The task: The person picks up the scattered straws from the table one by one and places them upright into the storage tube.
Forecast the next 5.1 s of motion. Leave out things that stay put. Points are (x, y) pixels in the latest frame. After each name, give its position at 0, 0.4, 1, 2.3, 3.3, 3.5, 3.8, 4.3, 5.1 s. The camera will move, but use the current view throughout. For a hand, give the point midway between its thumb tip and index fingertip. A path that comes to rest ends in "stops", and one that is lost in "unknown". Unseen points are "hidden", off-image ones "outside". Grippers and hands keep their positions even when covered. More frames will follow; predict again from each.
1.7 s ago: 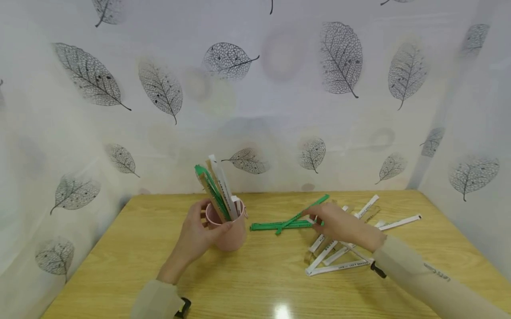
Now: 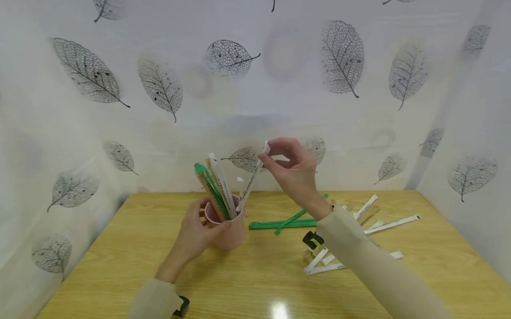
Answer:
white paper-wrapped straw: (252, 179) (246, 182) (242, 194) stops
green wrapped straw: (299, 214) (299, 214) (299, 214) (304, 211) (302, 211) (307, 213) (309, 211) (296, 193) (252, 168)
right hand: (264, 152) (249, 160) (239, 179) (275, 222) (280, 225) (281, 225) (281, 216) (283, 179) (262, 141)

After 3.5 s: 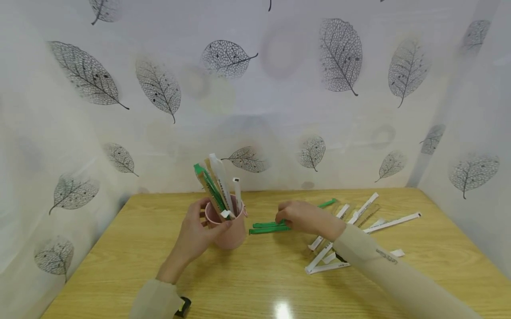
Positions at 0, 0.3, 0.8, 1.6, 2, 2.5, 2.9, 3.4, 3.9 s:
green wrapped straw: (307, 213) (308, 210) (294, 193) (249, 169) (238, 187) (238, 196) (231, 208) stops
right hand: (281, 224) (281, 215) (282, 179) (260, 141) (238, 167) (236, 182) (250, 186) (300, 237) (311, 252)

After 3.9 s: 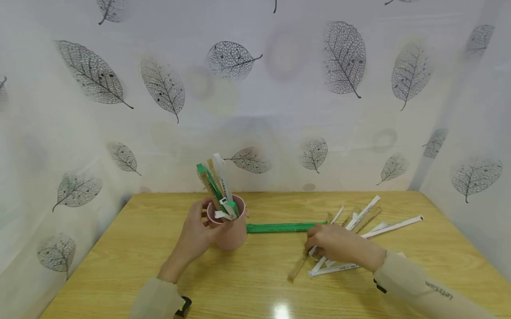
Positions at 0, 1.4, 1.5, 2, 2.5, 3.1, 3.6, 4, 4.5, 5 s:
white paper-wrapped straw: (327, 230) (305, 218) (306, 222) (288, 199) (253, 172) (242, 188) (241, 199) (241, 202) (237, 207) (237, 207)
right hand: (312, 254) (288, 210) (289, 206) (285, 174) (258, 147) (239, 169) (236, 186) (238, 185) (271, 205) (294, 255)

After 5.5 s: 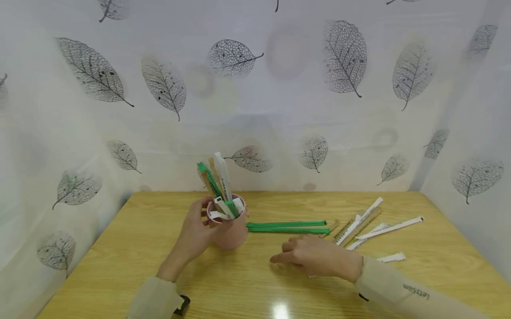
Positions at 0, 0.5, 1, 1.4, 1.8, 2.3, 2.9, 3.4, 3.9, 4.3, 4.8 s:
brown paper-wrapped straw: (308, 244) (302, 235) (301, 207) (288, 195) (271, 179) (249, 165) (242, 184) (241, 194) (242, 192) (243, 186) (243, 186)
right hand: (281, 261) (278, 228) (287, 189) (284, 173) (275, 154) (257, 139) (243, 168) (240, 184) (244, 183) (258, 184) (262, 232)

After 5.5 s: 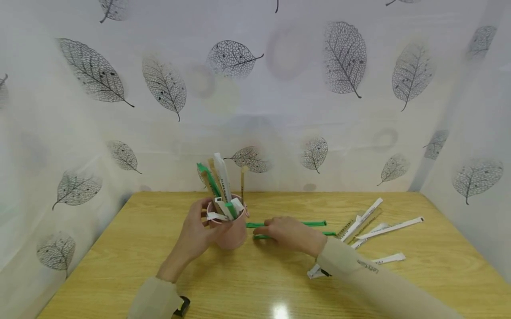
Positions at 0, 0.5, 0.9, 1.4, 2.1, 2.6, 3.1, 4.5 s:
green wrapped straw: (295, 236) (292, 232) (291, 210) (275, 193) (254, 166) (248, 172) (241, 181) (240, 189)
right hand: (262, 237) (266, 227) (268, 196) (269, 170) (262, 144) (250, 151) (239, 164) (238, 184)

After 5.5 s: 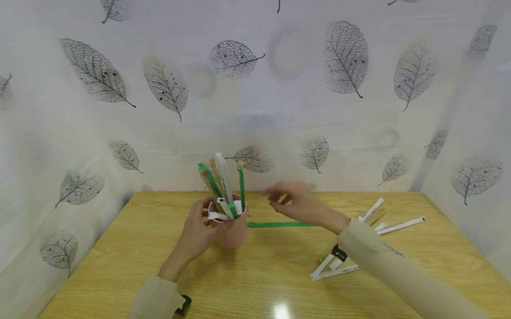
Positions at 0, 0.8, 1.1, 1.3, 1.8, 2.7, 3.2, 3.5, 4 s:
white paper-wrapped straw: (354, 268) (356, 267) (340, 254) (333, 253) (320, 246) (314, 206) (287, 179) (271, 170) (248, 167)
right hand: (267, 201) (339, 272) (319, 264) (312, 263) (303, 245) (301, 184) (285, 159) (275, 147) (257, 145)

